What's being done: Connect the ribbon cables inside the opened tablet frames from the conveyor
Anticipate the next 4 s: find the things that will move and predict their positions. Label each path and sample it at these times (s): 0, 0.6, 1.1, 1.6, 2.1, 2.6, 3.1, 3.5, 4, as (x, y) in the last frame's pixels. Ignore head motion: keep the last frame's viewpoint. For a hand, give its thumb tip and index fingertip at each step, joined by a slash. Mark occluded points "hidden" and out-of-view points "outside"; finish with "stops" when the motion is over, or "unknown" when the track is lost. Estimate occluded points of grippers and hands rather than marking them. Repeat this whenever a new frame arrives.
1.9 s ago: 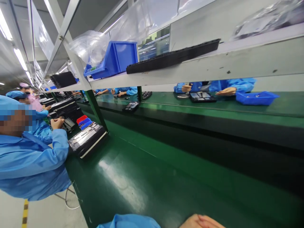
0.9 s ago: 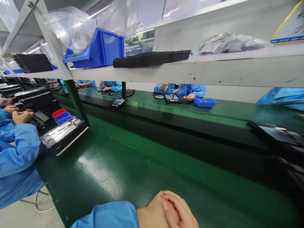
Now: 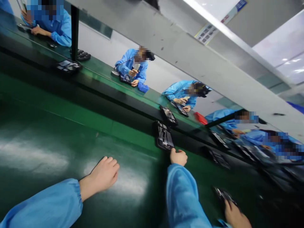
opened black tablet frame with silver battery: (164, 136) (155, 133) (141, 143) hidden hidden hidden hidden hidden hidden
left hand: (116, 172)/(115, 174) (118, 173)/(115, 172) (113, 156)/(111, 158) (79, 209)/(82, 194) (91, 172)/(90, 173) (97, 164)/(94, 164) unknown
right hand: (173, 148)/(176, 149) (161, 143)/(166, 147) (145, 146)/(147, 144) outside/(115, 205) (107, 155)/(109, 155) (106, 161)/(106, 163) (108, 171)/(106, 172) (109, 175)/(106, 178) (108, 180)/(106, 183)

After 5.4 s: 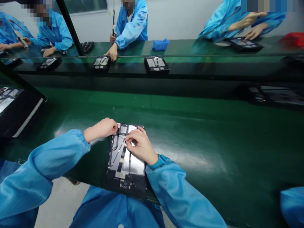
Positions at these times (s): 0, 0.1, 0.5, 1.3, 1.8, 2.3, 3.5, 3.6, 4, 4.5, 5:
left hand: (113, 130)/(114, 134) (114, 130)/(115, 134) (115, 131)/(115, 134) (122, 143)/(121, 139) (133, 144)/(127, 140) (128, 145)/(132, 133) (138, 135)/(138, 137) (137, 135)/(138, 137) (138, 134)/(137, 137) (138, 133)/(137, 136) (142, 135)/(142, 136)
right hand: (129, 141)/(126, 141) (129, 141)/(127, 140) (130, 142)/(127, 139) (137, 138)/(131, 138) (143, 139)/(141, 137) (144, 138)/(144, 136) (148, 140)/(152, 138) (148, 141)/(152, 138) (149, 139)/(153, 137) (147, 137)/(154, 136) (142, 134)/(148, 133)

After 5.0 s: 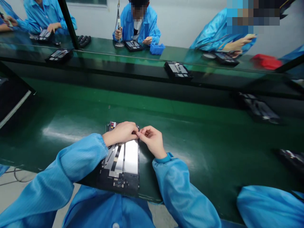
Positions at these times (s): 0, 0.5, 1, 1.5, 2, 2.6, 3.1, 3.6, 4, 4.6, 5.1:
left hand: (136, 135)/(136, 135) (133, 131)/(132, 133) (124, 132)/(119, 133) (122, 144)/(120, 143) (119, 147)/(119, 144) (130, 140)/(132, 131) (131, 135)/(132, 138) (135, 133)/(134, 134) (132, 133)/(132, 135) (131, 131)/(132, 126) (101, 137)/(110, 132)
right hand: (137, 133)/(142, 132) (134, 135)/(136, 131) (135, 135)/(136, 137) (137, 136)/(138, 137) (139, 137)/(140, 138) (140, 137)/(141, 141) (140, 139)/(146, 146) (139, 133)/(141, 134) (135, 136)/(137, 133) (135, 135)/(138, 132) (137, 131)/(139, 131)

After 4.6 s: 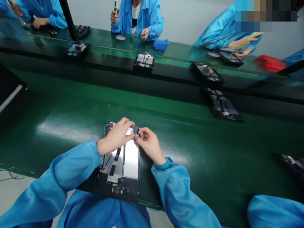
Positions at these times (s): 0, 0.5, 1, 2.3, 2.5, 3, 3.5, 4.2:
left hand: (131, 132)/(133, 127) (100, 138)/(108, 133) (99, 147)/(105, 144) (103, 152)/(101, 147) (104, 150)/(100, 146) (103, 151)/(100, 146) (105, 145)/(101, 139) (107, 137)/(103, 130)
right hand: (136, 136)/(139, 134) (138, 133)/(140, 132) (103, 157)/(104, 156) (107, 144)/(106, 146) (107, 143)/(106, 145) (108, 139)/(106, 141) (111, 134)/(110, 135) (114, 131)/(111, 130)

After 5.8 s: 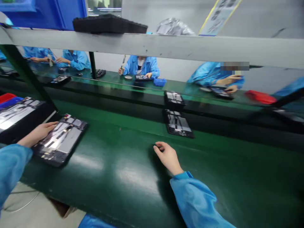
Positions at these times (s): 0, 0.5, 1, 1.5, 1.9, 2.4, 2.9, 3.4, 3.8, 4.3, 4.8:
opened black tablet frame with silver battery: (179, 123) (173, 122) (161, 138) (134, 175) (131, 185) (129, 187) (129, 186) (128, 184) (128, 184) (129, 183) (130, 182)
right hand: (154, 146)/(155, 144) (185, 131)/(192, 135) unknown

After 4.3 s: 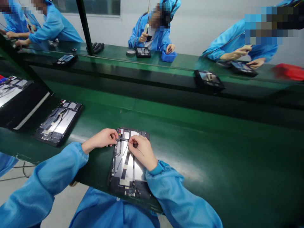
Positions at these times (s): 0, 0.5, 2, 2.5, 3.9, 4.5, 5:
left hand: (117, 142)/(118, 140) (117, 141)/(118, 139) (122, 141)/(122, 139) (125, 148)/(125, 144) (140, 141)/(140, 144) (139, 139)/(139, 141) (137, 139)/(138, 143)
right hand: (132, 144)/(129, 144) (131, 144)/(129, 145) (143, 141)/(141, 140) (143, 147)/(142, 148) (151, 145)/(153, 144) (146, 141)/(146, 138) (144, 142)/(145, 139)

